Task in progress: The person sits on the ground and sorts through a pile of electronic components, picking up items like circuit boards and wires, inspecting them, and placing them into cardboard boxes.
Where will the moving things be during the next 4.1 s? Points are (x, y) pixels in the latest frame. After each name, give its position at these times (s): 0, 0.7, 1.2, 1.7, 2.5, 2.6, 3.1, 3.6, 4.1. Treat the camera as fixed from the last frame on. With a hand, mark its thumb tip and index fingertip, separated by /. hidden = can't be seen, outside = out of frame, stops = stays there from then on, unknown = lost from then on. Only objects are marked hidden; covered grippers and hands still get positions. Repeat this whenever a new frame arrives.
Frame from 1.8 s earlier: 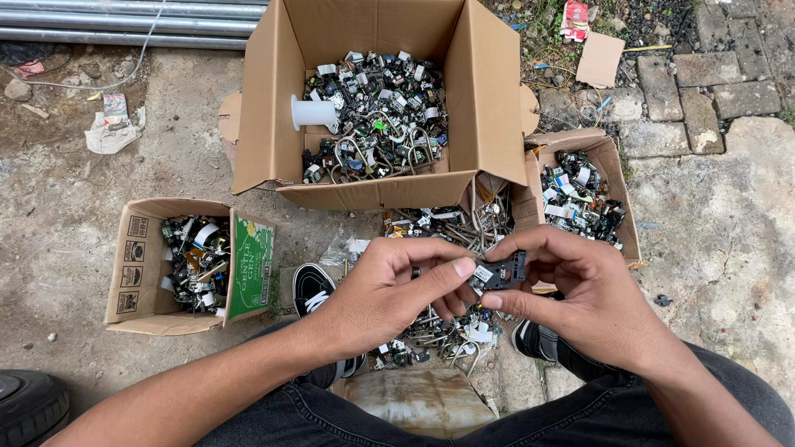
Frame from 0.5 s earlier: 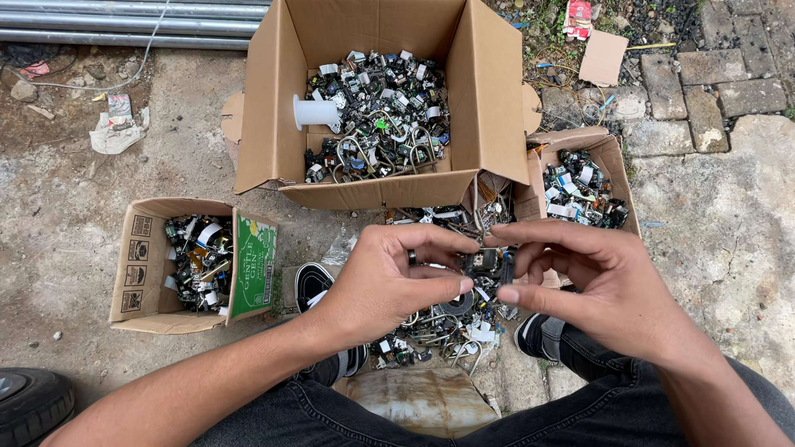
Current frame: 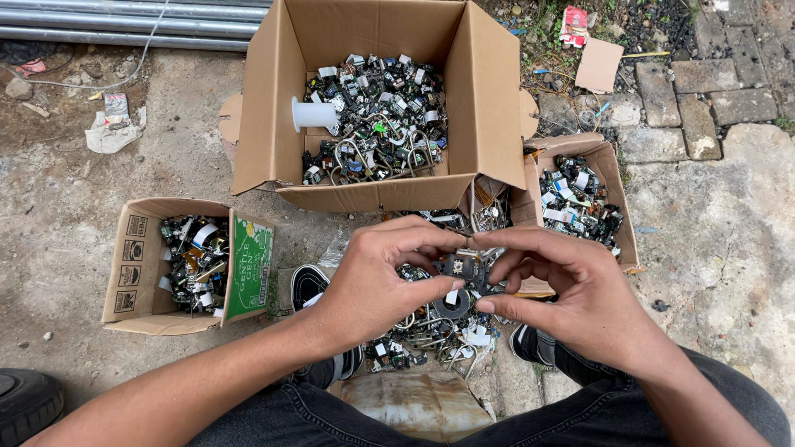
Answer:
black optical pickup with white label: (465, 269) (197, 257) (193, 262) hidden hidden hidden hidden hidden hidden
brass-colored metal U-bolt: hidden hidden hidden hidden hidden (350, 259) (327, 239) (446, 290) (455, 293)
left hand: (459, 283)/(468, 245) (195, 270)/(196, 245) (221, 290)/(216, 279) (261, 276)/(266, 269) (357, 270)/(354, 262) (356, 267)/(356, 264) (333, 228)/(336, 226) (390, 290)/(394, 281) (401, 275)/(419, 267)
right hand: (483, 311)/(475, 242) (314, 272)/(304, 248) (178, 290)/(173, 272) (216, 282)/(233, 286) (318, 274)/(322, 273) (322, 270)/(326, 270) (330, 261)/(333, 249) (444, 270)/(436, 254) (479, 311)/(468, 280)

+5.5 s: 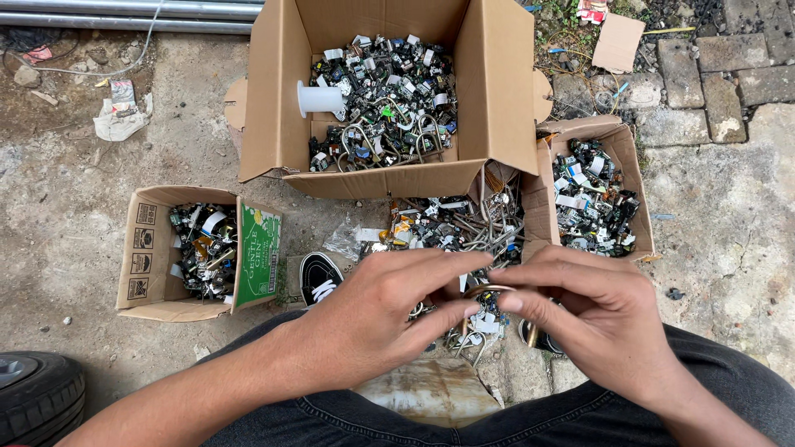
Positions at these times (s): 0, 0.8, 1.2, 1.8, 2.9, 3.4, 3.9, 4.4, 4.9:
brass-colored metal U-bolt: (494, 292) (482, 304) (479, 255) (489, 248) (523, 296) (483, 298) (454, 309) (448, 304) (414, 274)
left hand: (477, 311)/(491, 261) (478, 312)/(467, 302) (457, 245)/(454, 263) (463, 249)/(430, 279) (515, 321)/(486, 319) (481, 344)/(469, 330) (426, 300)/(410, 318) (439, 342)/(454, 276) (413, 328)/(386, 190)
right hand: (500, 305)/(490, 279) (507, 323)/(498, 276) (502, 309)/(496, 246) (522, 252)/(510, 244) (543, 253)/(544, 216) (496, 260)/(496, 221) (484, 288)/(493, 253) (485, 288)/(492, 251) (477, 253)/(450, 211)

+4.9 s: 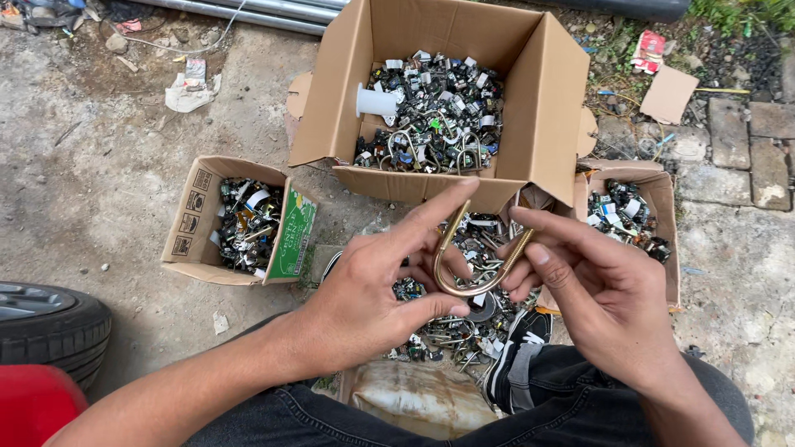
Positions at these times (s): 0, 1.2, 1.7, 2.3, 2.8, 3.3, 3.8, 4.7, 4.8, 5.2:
brass-colored metal U-bolt: (475, 263) (526, 234) (504, 222) (505, 231) (486, 252) (469, 214) (399, 142) hidden hidden hidden
left hand: (467, 312)/(470, 183) (507, 247)/(495, 286) (487, 287)/(493, 190) (488, 241)/(487, 266) (476, 220)/(457, 252) (426, 225)/(425, 208) (443, 271)/(444, 229) (409, 200)/(408, 205) (393, 201)/(393, 202) (372, 252)/(370, 253)
right hand: (534, 256)/(513, 214) (536, 271)/(523, 246) (526, 260)/(536, 202) (594, 207)/(512, 214) (497, 274)/(492, 199) (469, 240)/(476, 187) (399, 160)/(412, 130) (383, 161)/(384, 163) (392, 175)/(393, 172) (429, 257)/(432, 253)

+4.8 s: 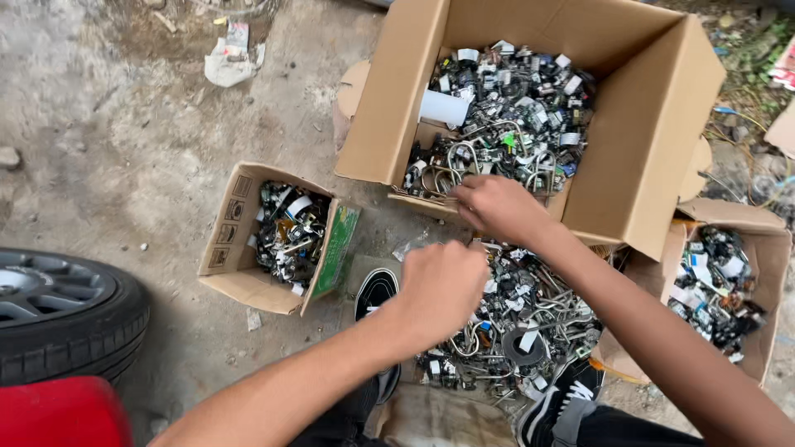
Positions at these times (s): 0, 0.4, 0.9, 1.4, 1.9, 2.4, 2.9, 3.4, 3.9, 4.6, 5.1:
black optical pickup with orange circuit board: hidden hidden hidden hidden (449, 288) outside outside outside outside outside outside
left hand: (469, 271)/(467, 268) (425, 290)/(423, 291) (409, 280)/(411, 274) (421, 305)/(419, 290) (452, 303)/(427, 292) outside outside outside outside outside outside
right hand: (460, 210)/(462, 206) (515, 378)/(516, 367) (527, 409)/(526, 400) (542, 364)/(544, 352) (546, 362)/(563, 363) outside/(564, 437) outside outside outside outside outside

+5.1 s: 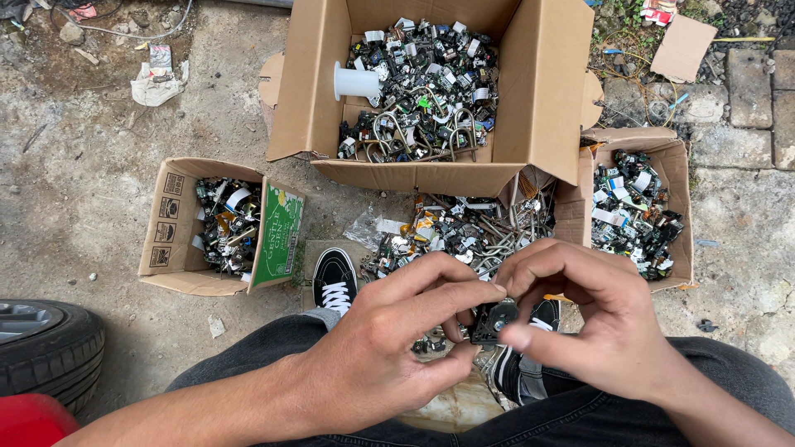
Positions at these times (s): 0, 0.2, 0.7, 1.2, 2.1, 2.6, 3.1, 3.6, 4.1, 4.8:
black optical pickup with orange circuit board: (494, 322) (491, 320) (491, 331) (503, 326) (502, 319) (492, 315) (477, 314) stops
left hand: (469, 338)/(505, 295) (477, 346)/(504, 290) (493, 359)/(503, 294) (501, 357)/(508, 292) (495, 341)/(490, 311) (482, 326)/(483, 323) (493, 358)/(490, 287) (486, 341)/(487, 276) (450, 325)/(498, 279) (460, 362)/(489, 284)
right hand: (502, 335)/(509, 296) (507, 303)/(510, 292) (522, 298)/(503, 291) (518, 338)/(510, 293) (510, 349)/(518, 304) (492, 348)/(507, 309) (501, 357)/(506, 318) (503, 335)/(508, 302) (497, 333)/(492, 281) (501, 325)/(499, 294)

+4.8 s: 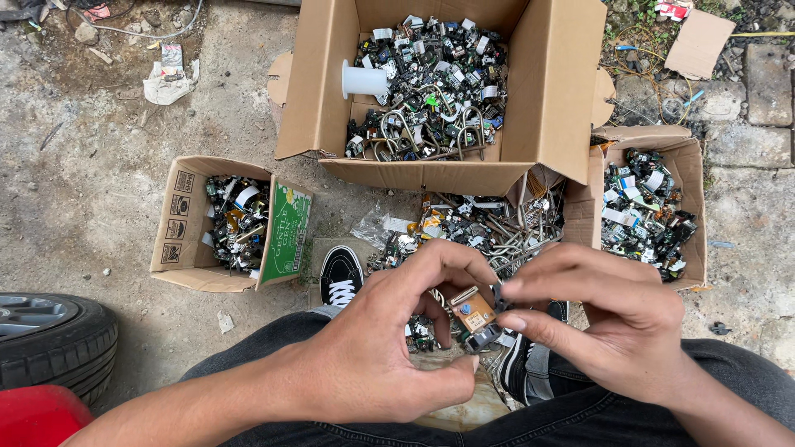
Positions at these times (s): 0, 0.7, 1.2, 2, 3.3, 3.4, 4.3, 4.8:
black optical pickup with orange circuit board: (479, 314) (487, 304) (501, 291) (498, 295) (482, 275) (480, 274) (489, 265) (639, 251)
left hand: (466, 362)/(497, 284) (493, 349)/(492, 270) (493, 349)/(500, 268) (487, 320)/(469, 299) (474, 297)/(465, 270) (475, 296)/(459, 260) (478, 299)/(471, 275) (586, 282)/(590, 283)
right hand: (509, 326)/(507, 294) (542, 308)/(526, 262) (503, 335)/(513, 250) (506, 318)/(505, 263) (492, 309)/(505, 245) (490, 304)/(498, 247) (488, 289)/(486, 233) (639, 269)/(642, 230)

